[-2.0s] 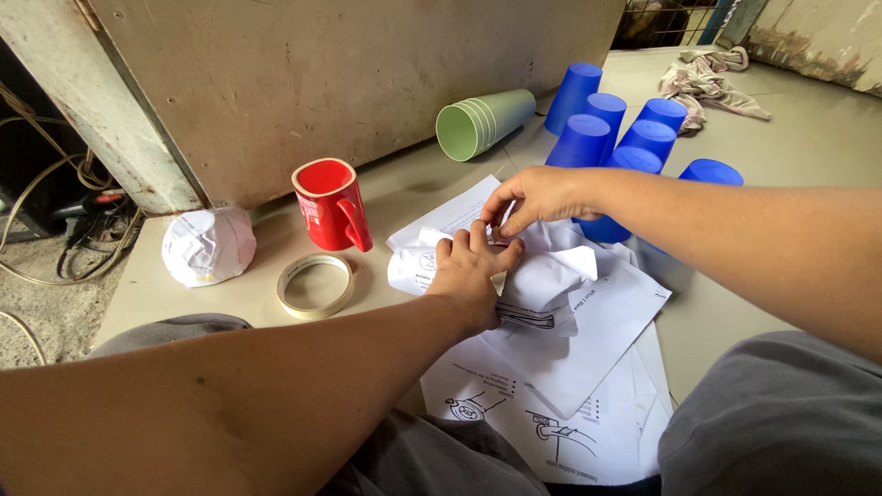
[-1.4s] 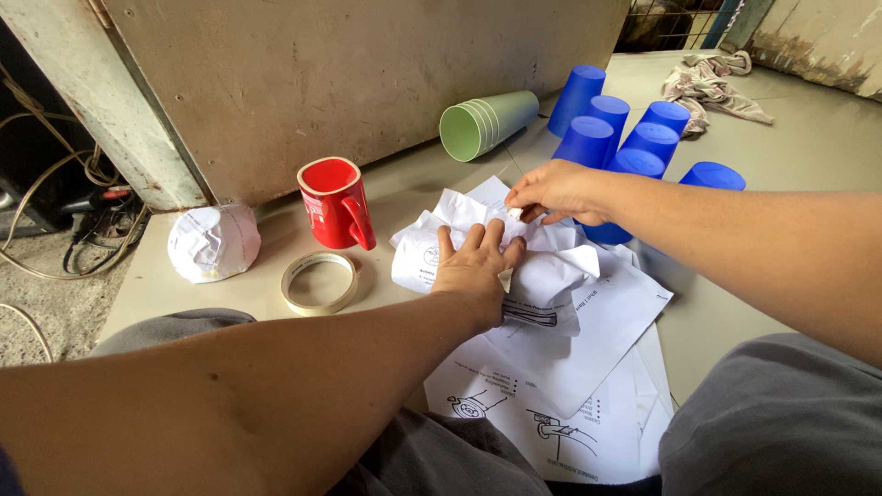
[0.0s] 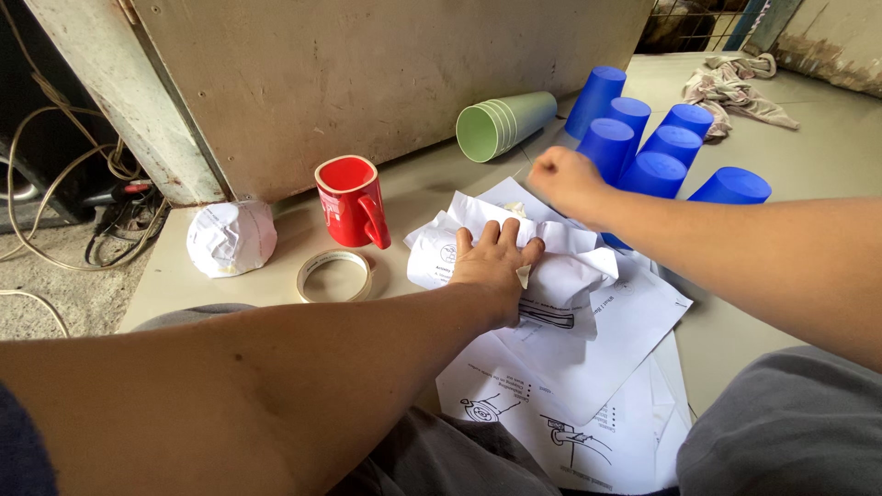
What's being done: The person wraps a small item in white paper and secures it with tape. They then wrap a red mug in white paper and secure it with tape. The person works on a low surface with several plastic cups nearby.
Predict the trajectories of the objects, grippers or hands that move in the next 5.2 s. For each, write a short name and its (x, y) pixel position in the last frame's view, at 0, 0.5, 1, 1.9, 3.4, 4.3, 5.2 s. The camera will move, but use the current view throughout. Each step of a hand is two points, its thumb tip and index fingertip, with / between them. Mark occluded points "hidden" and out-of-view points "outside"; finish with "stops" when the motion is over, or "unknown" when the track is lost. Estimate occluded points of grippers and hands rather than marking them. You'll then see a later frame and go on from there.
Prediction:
right hand: (530, 176)/(533, 175) (528, 188)/(527, 192) (558, 107)/(554, 122) (536, 186)/(536, 175) (542, 187)/(547, 185) (513, 214)/(520, 204) (538, 255)/(534, 248)

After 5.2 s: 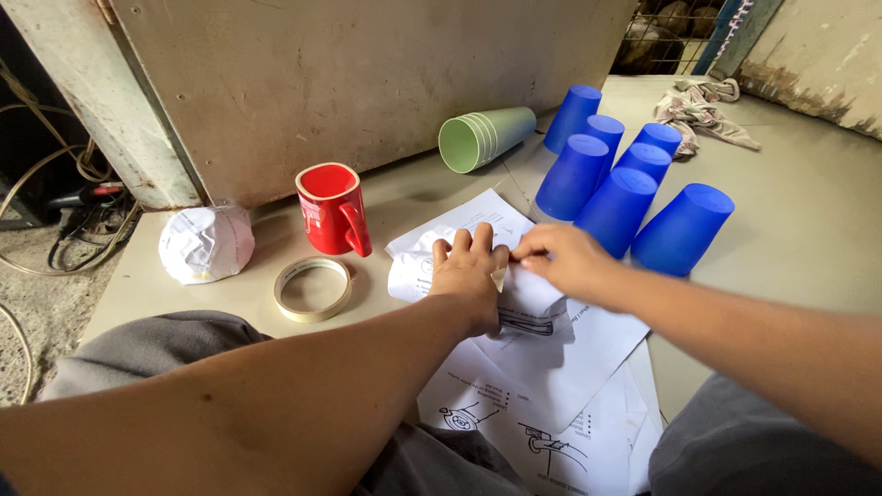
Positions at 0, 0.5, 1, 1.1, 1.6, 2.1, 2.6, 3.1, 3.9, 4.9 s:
white paper-wrapped mug: (485, 281) (490, 290) (524, 315) (533, 319) (534, 313) (534, 314) (525, 312) (527, 316) (524, 318) (536, 322)
left hand: (492, 342)/(502, 262) (498, 338)/(507, 244) (500, 357)/(515, 281) (495, 360)/(514, 271) (491, 358)/(514, 282) (491, 359)/(510, 288) (490, 352)/(514, 290) (492, 364)/(517, 291) (493, 361)/(508, 287) (506, 348)/(503, 271)
right hand: (519, 263)/(515, 257) (508, 289)/(514, 264) (557, 258)/(553, 214) (549, 263)/(546, 246) (549, 275)/(550, 272) (568, 249)/(559, 237) (554, 265)/(544, 250) (579, 284)/(571, 274) (525, 270)/(518, 265) (535, 286)/(525, 267)

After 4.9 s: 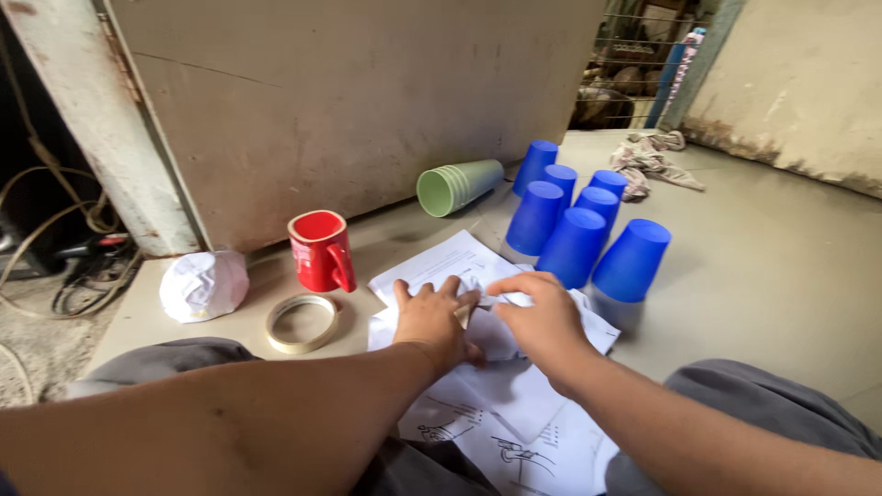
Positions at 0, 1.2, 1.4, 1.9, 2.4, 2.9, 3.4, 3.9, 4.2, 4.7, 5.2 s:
white paper-wrapped mug: (480, 322) (469, 323) (469, 321) (474, 322) (451, 315) stops
roll of masking tape: (302, 322) (302, 322) (302, 322) (302, 322) (347, 259) (415, 165) (437, 187) (427, 217) (438, 183) (391, 202) (359, 215)
left hand: (479, 368)/(474, 299) (476, 359)/(479, 306) (473, 356)/(480, 308) (474, 346)/(475, 304) (326, 324)/(324, 316) (420, 174)/(416, 180) (448, 189)/(433, 194) (456, 164)/(449, 160) (456, 149)/(443, 148) (375, 170)/(379, 176) (365, 201)/(321, 176)
right hand: (499, 310)/(490, 293) (487, 304)/(494, 312) (486, 307)/(495, 314) (494, 302)/(493, 310) (518, 265)/(521, 254) (436, 157)/(433, 153) (465, 170)/(465, 174) (454, 147)/(464, 147) (442, 133)/(454, 130) (467, 174)/(476, 182) (473, 238)/(472, 227)

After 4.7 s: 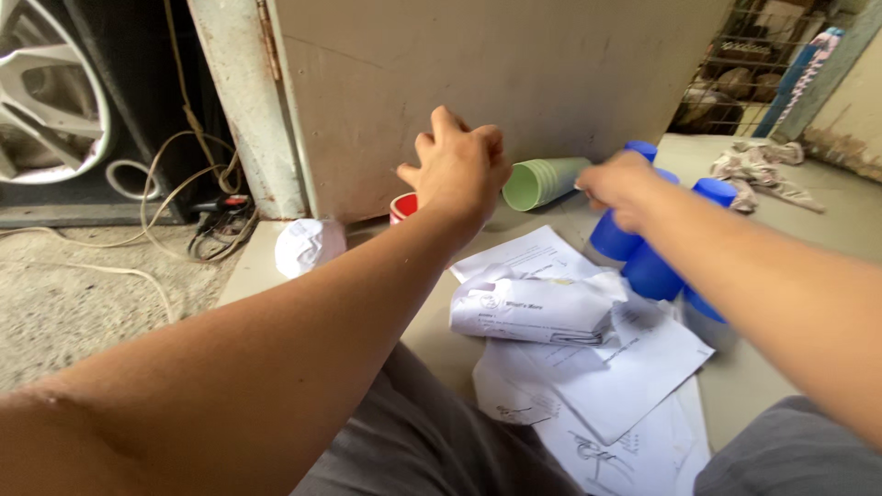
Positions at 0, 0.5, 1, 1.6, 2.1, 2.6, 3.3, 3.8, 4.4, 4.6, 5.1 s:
white paper-wrapped mug: (533, 309) (533, 309) (537, 316) (532, 321) (534, 316) (557, 316) stops
roll of masking tape: (504, 192) (465, 201) (463, 234) (460, 276) (462, 269) (469, 263) (556, 223) (630, 238) (569, 198) (567, 198) hidden
left hand: (493, 160)/(495, 166) (471, 189)/(432, 162) (530, 289)/(497, 240) (540, 318)/(493, 262) (540, 303)/(497, 258) (533, 320)/(504, 258) (548, 213)/(550, 200) (633, 215)/(619, 183) (584, 180)/(573, 157) (583, 168)/(576, 166) (583, 174)/(578, 169)
right hand: (572, 173)/(579, 182) (569, 238)/(568, 228) (575, 273)/(566, 268) (536, 295)/(543, 304) (535, 302)/(568, 321) (625, 293)/(645, 263) (648, 279)/(648, 264) (631, 184)/(626, 179) (606, 152)/(600, 151) (606, 143)/(607, 140) (624, 178)/(624, 174)

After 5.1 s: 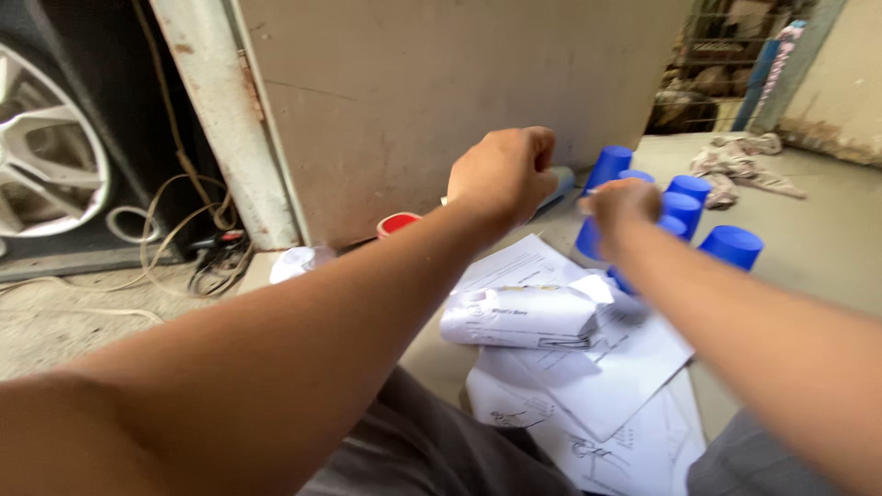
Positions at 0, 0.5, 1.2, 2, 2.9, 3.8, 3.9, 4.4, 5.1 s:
white paper-wrapped mug: (521, 316) (521, 316) (526, 288) (546, 230) (496, 217) (497, 202) (503, 206) (508, 201) (503, 194)
left hand: (527, 178)/(523, 174) (464, 275)/(460, 251) (507, 340)/(500, 280) (514, 200)/(540, 217) (448, 169)/(517, 186) (420, 153)/(511, 166) (434, 149)/(514, 166) (468, 139)/(492, 152) (455, 129)/(513, 144)
right hand: (573, 179)/(573, 175) (588, 249)/(619, 219) (565, 282)/(613, 249) (585, 183)/(611, 168) (574, 172)/(566, 180) (547, 126)/(553, 128) (536, 107)/(539, 116) (527, 130)/(532, 145) (523, 131)/(516, 161)

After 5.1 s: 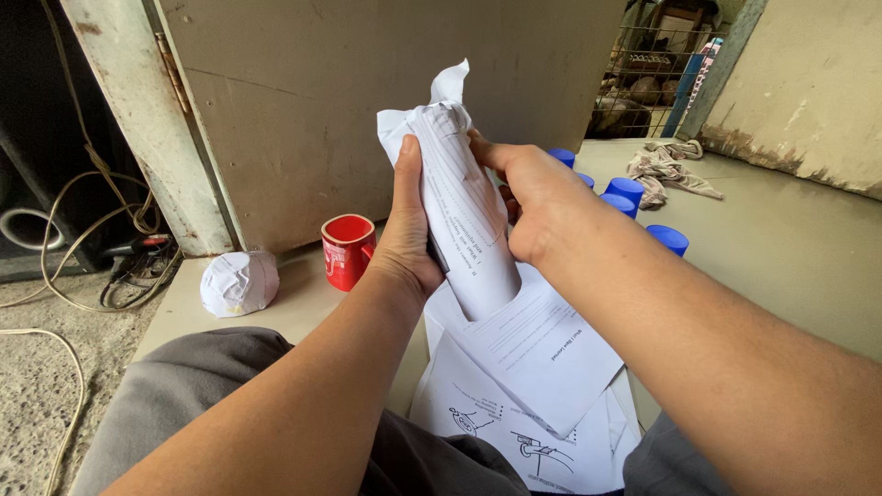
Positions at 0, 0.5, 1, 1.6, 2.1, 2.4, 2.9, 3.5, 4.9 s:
white paper-wrapped mug: (458, 204) (462, 206) (437, 215) (403, 219) (435, 246) (424, 300) (443, 296) (434, 294) (434, 294)
roll of masking tape: hidden hidden hidden (502, 233) (504, 289) (514, 277) (522, 292) (512, 258) hidden
left hand: (405, 134)/(467, 149) (411, 137)/(474, 157) (382, 135)/(476, 152) (379, 152)/(470, 168) (395, 183)/(451, 192) (397, 242)/(437, 250) (390, 252)/(443, 273) (538, 264)/(531, 289) (383, 269)/(360, 244)
right hand: (477, 136)/(471, 166) (467, 110)/(441, 146) (535, 140)/(516, 172) (512, 177)/(499, 206) (488, 228)/(488, 231) (529, 238)/(528, 242) (533, 252)/(528, 256) (520, 225)/(517, 229) (523, 277)/(525, 256)

